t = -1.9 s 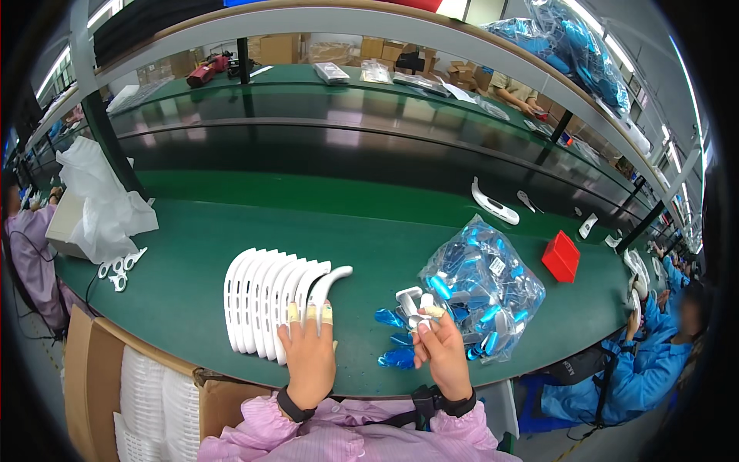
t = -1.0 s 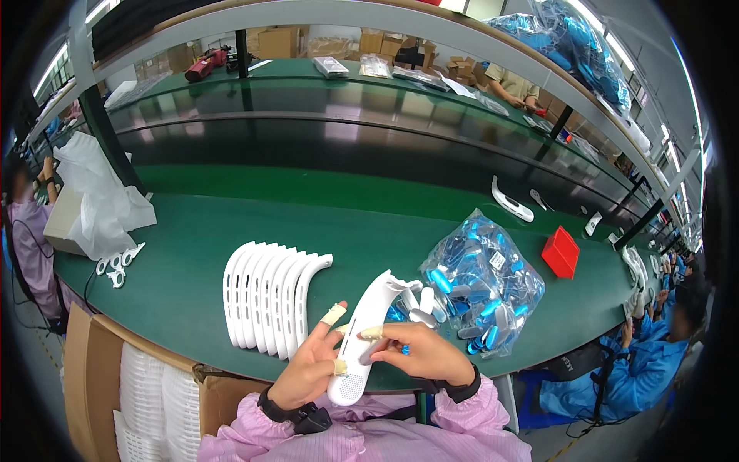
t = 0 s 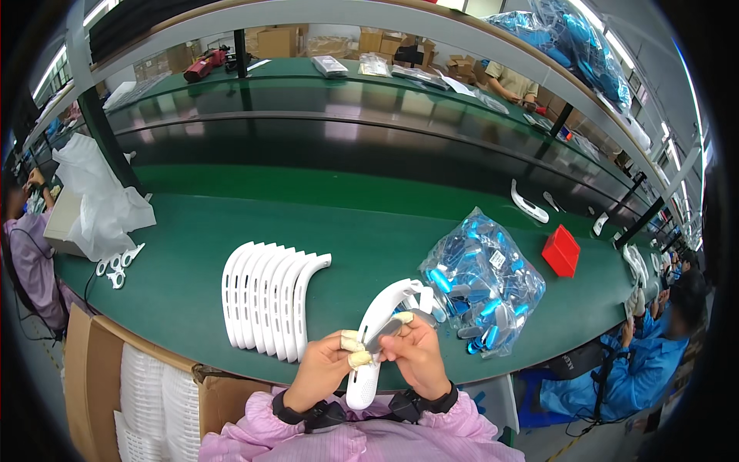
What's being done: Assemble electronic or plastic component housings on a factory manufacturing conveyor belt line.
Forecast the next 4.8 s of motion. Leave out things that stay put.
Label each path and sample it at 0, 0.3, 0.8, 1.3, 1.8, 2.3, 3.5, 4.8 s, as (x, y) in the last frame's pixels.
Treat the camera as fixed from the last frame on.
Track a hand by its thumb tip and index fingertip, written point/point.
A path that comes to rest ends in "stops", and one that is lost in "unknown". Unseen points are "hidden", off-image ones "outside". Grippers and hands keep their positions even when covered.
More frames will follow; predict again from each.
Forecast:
white curved plastic housing: (372, 327) (369, 326) (367, 323) (366, 323) (352, 315) (496, 208) stops
grey oval lens insert: (383, 335) (387, 340) (374, 344) (368, 340) (435, 276) (495, 207) stops
grey oval lens insert: hidden hidden hidden hidden hidden hidden (378, 336) (377, 371)
left hand: (363, 355)/(367, 343) (347, 343)/(354, 337) (352, 345)/(357, 328) (364, 373)/(356, 320) (356, 352)/(341, 304) (323, 329)/(324, 315) (381, 370)/(370, 330) (381, 391)/(370, 371)
right hand: (386, 340)/(389, 318) (389, 347)/(388, 322) (374, 358)/(373, 333) (373, 347)/(395, 303) (372, 359)/(372, 327) (405, 241)/(412, 235) (377, 348)/(381, 342) (384, 387)/(389, 378)

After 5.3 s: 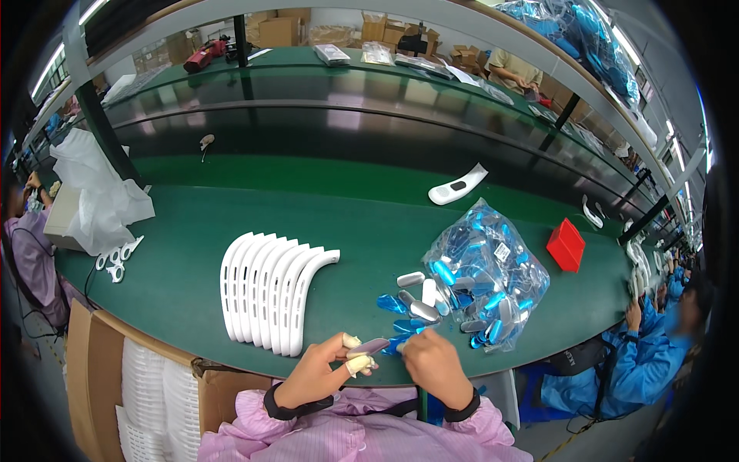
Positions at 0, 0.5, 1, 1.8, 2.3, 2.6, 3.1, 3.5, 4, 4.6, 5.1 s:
white curved plastic housing: (299, 297) (299, 297) (299, 297) (321, 297) (344, 322) (341, 324) (350, 329) (362, 234) (421, 174) stops
grey oval lens insert: (369, 346) (381, 348) (398, 335) (398, 320) (367, 335) (361, 336) (364, 333) (369, 230) hidden hidden hidden
grey oval lens insert: hidden hidden hidden hidden hidden hidden hidden hidden hidden (374, 327) (366, 363)
left hand: (362, 361)/(365, 353) (371, 363)/(373, 358) (362, 335)/(369, 325) (320, 337)/(329, 299) (347, 374)/(337, 299) (357, 359)/(335, 298) (362, 357)/(335, 297) (307, 322)/(295, 292) (315, 325)/(308, 300) (376, 362)/(371, 321) (356, 350)/(364, 347)
right hand: (406, 356)/(407, 348) (394, 339)/(387, 333) (410, 319)/(394, 322) (409, 317)/(403, 300) (371, 336)/(364, 313) (366, 336)/(360, 312) (372, 331)/(372, 301) (390, 263)/(382, 253) (410, 284)/(409, 275) (367, 340)/(373, 332) (361, 367)/(373, 360)

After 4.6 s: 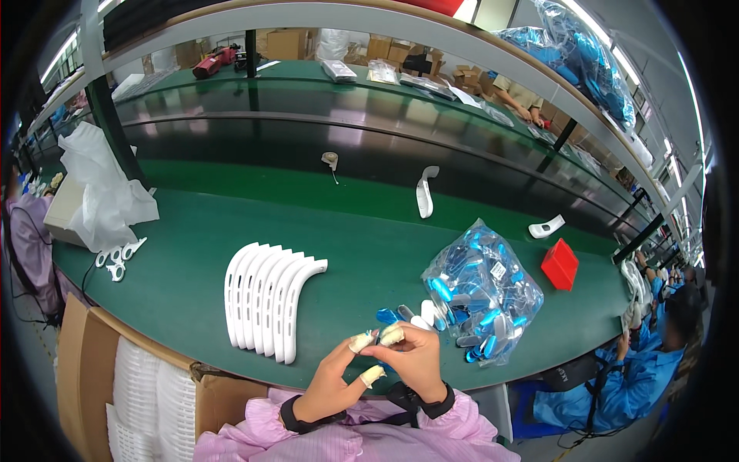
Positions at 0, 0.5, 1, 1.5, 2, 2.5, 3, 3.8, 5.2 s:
white curved plastic housing: (291, 305) (291, 305) (291, 305) (291, 305) (291, 305) (291, 305) (291, 305) (304, 301) (373, 341)
grey oval lens insert: (375, 338) (366, 373) (373, 367) (367, 349) (379, 364) (397, 338) (380, 348) (402, 339) (373, 357)
blue protective film: hidden (370, 380) (382, 360) (400, 354) hidden hidden hidden hidden hidden
left hand: (376, 372)/(373, 333) (357, 361)/(364, 358) (358, 356)/(359, 351) (349, 346)/(347, 342) (364, 373)/(369, 373) (352, 353)/(355, 330) (364, 360)/(362, 354) (314, 335)/(305, 300) (369, 376)/(356, 317)
right hand: (368, 350)/(374, 344) (361, 376)/(372, 370) (381, 368)/(391, 354) (402, 357)/(408, 337) (387, 351)/(378, 355) (408, 341)/(402, 325) (394, 348)/(386, 335) (415, 334)/(405, 325) (375, 345)/(402, 304)

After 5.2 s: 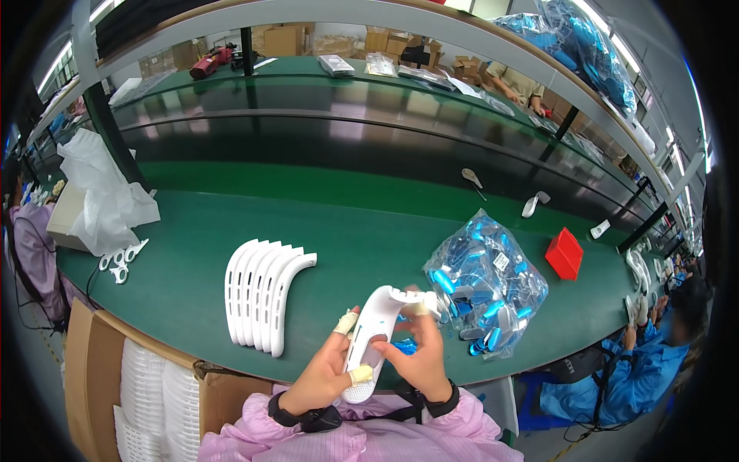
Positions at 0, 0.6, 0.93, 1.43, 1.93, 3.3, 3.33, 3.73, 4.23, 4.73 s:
white curved plastic housing: (372, 335) (364, 331) (360, 333) (358, 328) (359, 326) (480, 192) stops
left hand: (370, 371)/(357, 311) (367, 368)/(347, 309) (365, 368)/(347, 309) (357, 360)/(345, 310) (355, 359)/(349, 312) (248, 311)/(225, 285) (250, 312)/(228, 285) (249, 312)/(226, 285) (251, 315)/(230, 286) (263, 321)/(248, 294)
right hand: (376, 339)/(402, 297) (398, 322)/(408, 293) (418, 299)/(402, 301) (365, 346)/(382, 318) (367, 341)/(378, 318) (411, 297)/(421, 294) (411, 300)/(421, 297) (399, 311)/(402, 301) (403, 330)/(396, 328) (402, 352)/(401, 343)

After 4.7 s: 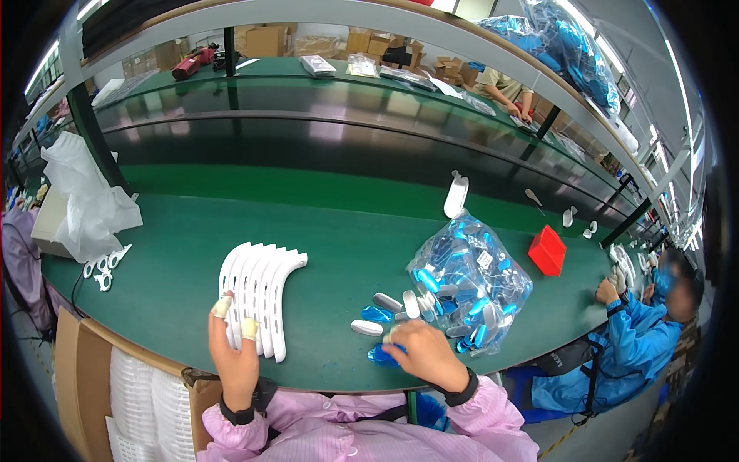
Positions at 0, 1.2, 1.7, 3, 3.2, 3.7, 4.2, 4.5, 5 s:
white curved plastic housing: (276, 303) (276, 303) (276, 303) (276, 303) (276, 303) (276, 303) (276, 294) (297, 298) (306, 309)
grey oval lens insert: hidden (363, 346) (356, 348) (393, 331) (383, 335) (381, 345) (394, 329) (372, 328) (367, 331)
blue protective film: hidden (362, 340) (386, 350) hidden hidden hidden hidden hidden hidden
left hand: (249, 326)/(234, 298) (357, 368)/(363, 351) (351, 361)/(353, 349) (361, 353)/(362, 329) (367, 356)/(368, 341) (355, 351)/(359, 347) (294, 335)/(279, 298) (300, 335)/(291, 300) (306, 334)/(295, 318)
right hand: (389, 351)/(389, 343) (363, 355)/(370, 350) (396, 361)/(398, 349) (404, 323)/(397, 330) (398, 329)/(390, 326) (391, 334)/(382, 340) (411, 323)/(407, 318) (391, 323)/(390, 316) (385, 324)/(384, 318)

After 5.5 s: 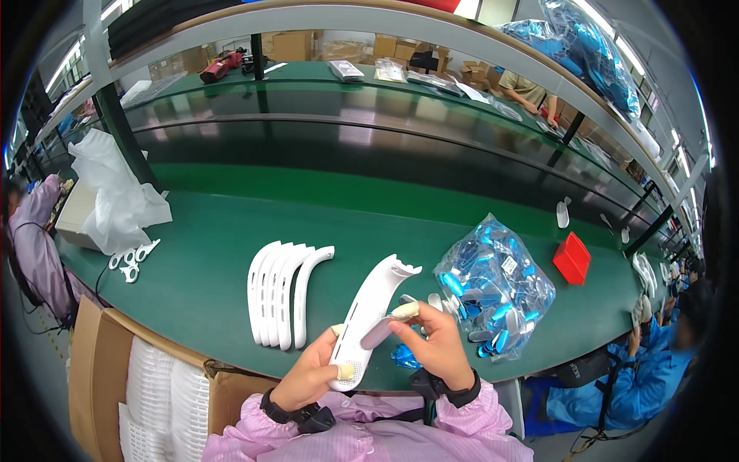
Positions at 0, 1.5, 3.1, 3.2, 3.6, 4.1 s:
white curved plastic housing: (365, 318) (371, 322) (427, 182) stops
grey oval lens insert: (378, 333) (374, 340) (428, 182) stops
grey oval lens insert: hidden hidden (409, 303) (408, 305) (386, 321) (388, 344)
left hand: (353, 368)/(359, 327) (372, 358)/(369, 332) (286, 315)/(269, 291) (288, 315)/(270, 290) (382, 359)/(377, 322) (380, 365)/(387, 341)
right hand: (390, 329)/(389, 317) (384, 335)/(386, 324) (407, 301)/(419, 296) (407, 303)/(418, 298) (391, 329)/(396, 324) (384, 354)/(393, 350)

